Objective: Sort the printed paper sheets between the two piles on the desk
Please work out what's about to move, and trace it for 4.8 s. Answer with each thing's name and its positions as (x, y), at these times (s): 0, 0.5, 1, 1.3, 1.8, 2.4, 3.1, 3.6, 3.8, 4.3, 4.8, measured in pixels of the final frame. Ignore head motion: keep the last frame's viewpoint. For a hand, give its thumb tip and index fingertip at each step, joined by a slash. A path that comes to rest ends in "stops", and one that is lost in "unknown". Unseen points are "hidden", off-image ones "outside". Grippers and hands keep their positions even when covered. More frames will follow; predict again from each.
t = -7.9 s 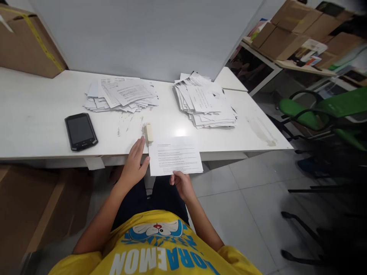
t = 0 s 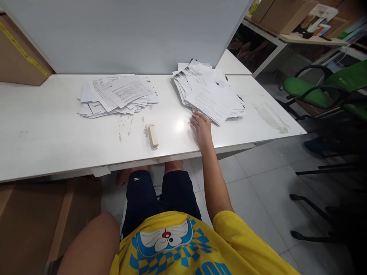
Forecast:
black rugged phone: hidden hidden (15, 140) (71, 144) (88, 143) (86, 134) (79, 145) stops
printed paper sheets: (126, 92) (126, 92) (126, 92) (126, 92) (126, 92) (126, 92) (126, 92) (128, 92) (128, 91) (145, 110) (141, 102)
right hand: (196, 116)/(194, 114) (195, 116)/(194, 114) (194, 118)/(193, 115) (193, 118)/(191, 116) (193, 118)/(190, 116) (192, 118)/(189, 117) (189, 119)/(187, 120) (188, 119)/(187, 120) (188, 119)/(186, 120) (178, 102)/(178, 104) unknown

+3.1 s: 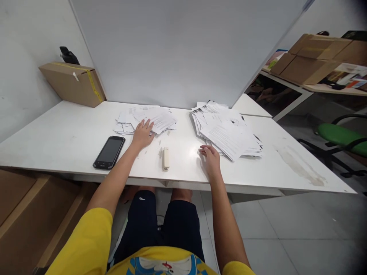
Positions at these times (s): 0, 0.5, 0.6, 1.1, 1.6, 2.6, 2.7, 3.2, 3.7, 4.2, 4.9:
printed paper sheets: (157, 120) (157, 119) (158, 119) (168, 135) (167, 131) (172, 130) (174, 126) (176, 122) (175, 123) (192, 144) (190, 187)
left hand: (153, 133)/(152, 123) (157, 131)/(160, 130) (161, 131)/(164, 130) (171, 142)/(170, 142) (166, 139)/(173, 141) (160, 132)/(162, 124) (159, 131)/(162, 121) (156, 124)/(152, 113) (161, 130)/(161, 128) (167, 135)/(168, 134) (177, 155)/(181, 153)
right hand: (205, 148)/(202, 148) (203, 147)/(202, 148) (203, 147)/(202, 148) (196, 130)/(196, 133) unknown

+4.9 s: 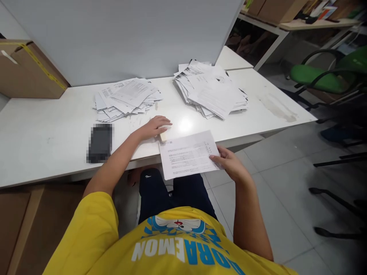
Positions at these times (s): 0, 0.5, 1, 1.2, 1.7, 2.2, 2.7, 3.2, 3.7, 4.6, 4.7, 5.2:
printed paper sheets: (189, 154) (186, 153) (189, 150) (194, 145) (225, 118) (228, 80) (218, 85) (211, 95) stops
printed paper sheets: (131, 92) (131, 92) (131, 92) (131, 92) (131, 92) (131, 92) (131, 92) (131, 92) (138, 95) (154, 107) (160, 110) (154, 104)
left hand: (169, 129)/(173, 127) (170, 128)/(172, 127) (166, 123)/(171, 121) (167, 126)/(170, 121) (166, 124)/(170, 120) (163, 117)/(171, 115) (162, 117)/(170, 116) (149, 110)/(141, 101) (139, 110)/(141, 111) (143, 115)/(151, 110) (146, 117)/(154, 113) (140, 107)/(137, 102)
right hand: (208, 155)/(206, 146) (208, 152)/(204, 144) (210, 151)/(205, 142) (213, 149)/(210, 141) (235, 133)/(234, 127) (222, 92)/(235, 88) (212, 96)/(226, 88) (221, 105)/(236, 101) (220, 112)/(233, 105) (221, 110)/(229, 104) (217, 109)/(221, 101) (173, 117)/(167, 109)

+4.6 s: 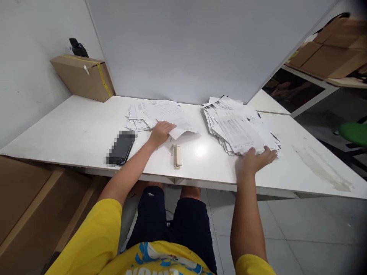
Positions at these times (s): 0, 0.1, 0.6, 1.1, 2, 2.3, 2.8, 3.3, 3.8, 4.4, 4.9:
printed paper sheets: (180, 126) (185, 131) (181, 124) (178, 127) (189, 123) (191, 123) (189, 121) (187, 121) (187, 121) (203, 121) (200, 188)
left hand: (167, 130)/(176, 128) (170, 133)/(178, 131) (167, 123)/(166, 118) (173, 125)/(172, 123) (175, 125)/(172, 122) (175, 125)/(173, 124) (175, 126)/(173, 123) (175, 125)/(172, 123) (175, 126)/(172, 123) (176, 124)/(174, 129) (185, 150)/(188, 147)
right hand: (250, 148)/(261, 144) (245, 146)/(252, 139) (196, 140)/(191, 131) (191, 140)/(189, 128) (198, 127)/(201, 119) (202, 127)/(203, 124) (200, 129)/(203, 126) (200, 128)/(202, 126) (200, 129)/(202, 126) (217, 131)/(220, 129) (222, 188)/(224, 178)

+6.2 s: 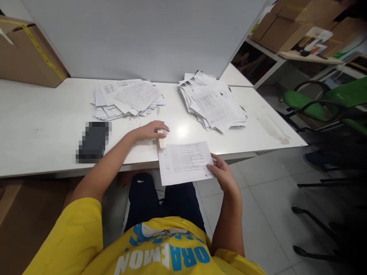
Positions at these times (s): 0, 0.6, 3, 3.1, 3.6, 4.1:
printed paper sheets: (185, 163) (187, 161) (203, 107) stops
left hand: (166, 137)/(169, 133) (167, 138)/(170, 133) (167, 145)/(170, 135) stops
right hand: (205, 164)/(206, 154) (207, 163)/(209, 153) (221, 131)/(231, 127) (223, 132)/(232, 128) (166, 106)/(165, 99) (148, 103)/(142, 103)

